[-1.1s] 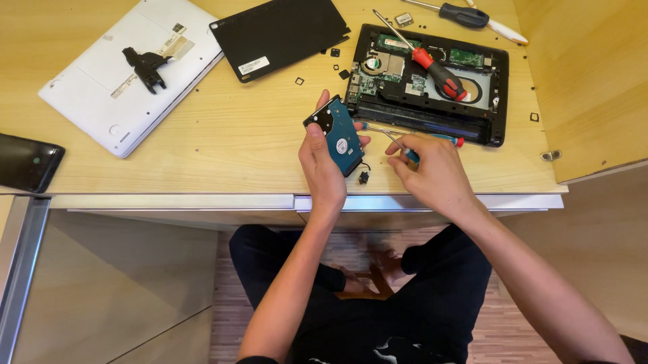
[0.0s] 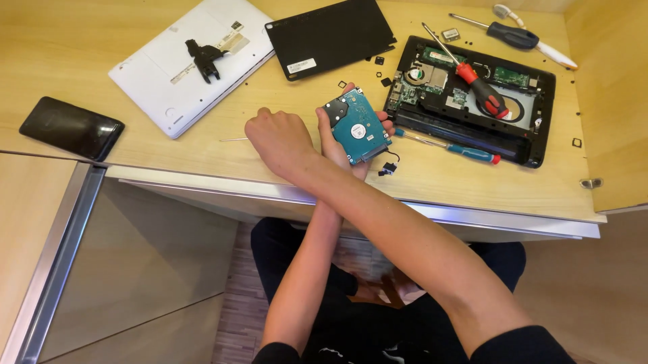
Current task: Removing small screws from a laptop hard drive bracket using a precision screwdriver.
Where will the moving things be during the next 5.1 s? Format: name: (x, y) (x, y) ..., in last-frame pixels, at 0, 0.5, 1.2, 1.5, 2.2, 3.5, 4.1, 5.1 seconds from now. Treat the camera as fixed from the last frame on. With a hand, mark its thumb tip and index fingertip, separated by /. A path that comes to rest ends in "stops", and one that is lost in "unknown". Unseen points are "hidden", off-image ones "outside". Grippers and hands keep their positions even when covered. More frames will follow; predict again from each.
laptop hard drive with teal circuit board: (356, 126) (366, 143) (397, 163) (396, 165) (394, 162) (420, 134) (415, 133) (437, 123)
teal precision screwdriver: (246, 140) (314, 156) (431, 183) (434, 182) (409, 195) (449, 160) (451, 133) (477, 151)
left hand: (312, 101)/(372, 99) (341, 109)/(378, 102) (379, 123)/(434, 128) (381, 123)/(433, 134) (380, 121)/(428, 123) (431, 92)/(452, 105) (425, 87)/(444, 104) (441, 84)/(459, 107)
right hand: (272, 138)/(267, 142) (371, 160)/(368, 121) (433, 192)/(424, 166) (437, 190)/(429, 165) (410, 200)/(398, 178) (451, 168)/(432, 142) (483, 135)/(452, 126) (472, 158)/(473, 121)

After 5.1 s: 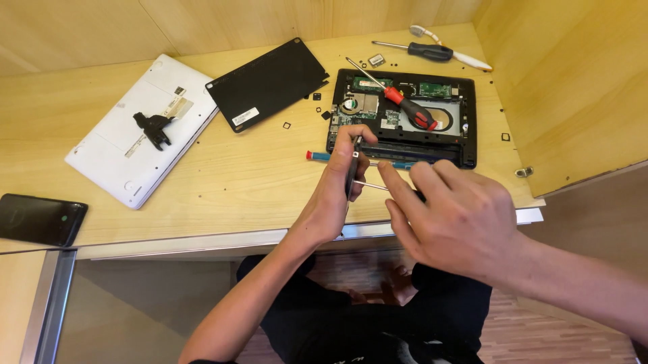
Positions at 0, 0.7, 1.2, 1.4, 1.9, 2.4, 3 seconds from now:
laptop hard drive with teal circuit board: (353, 169) (367, 184) (369, 184) (372, 194) (372, 202) (371, 196) (376, 218)
teal precision screwdriver: (390, 189) (377, 203) (406, 191) (408, 211) (386, 211) (404, 195) (409, 232)
left hand: (343, 140)/(373, 148) (353, 158)/(386, 172) (362, 142)/(393, 153) (367, 158)/(399, 171) (371, 165)/(391, 177) (364, 145)/(390, 164) (370, 181)/(394, 198)
right hand: (387, 196)/(381, 164) (430, 226)/(379, 204) (425, 196)/(443, 219) (426, 215)/(374, 224) (401, 218)/(377, 227) (420, 221)/(433, 215) (409, 244)/(369, 235)

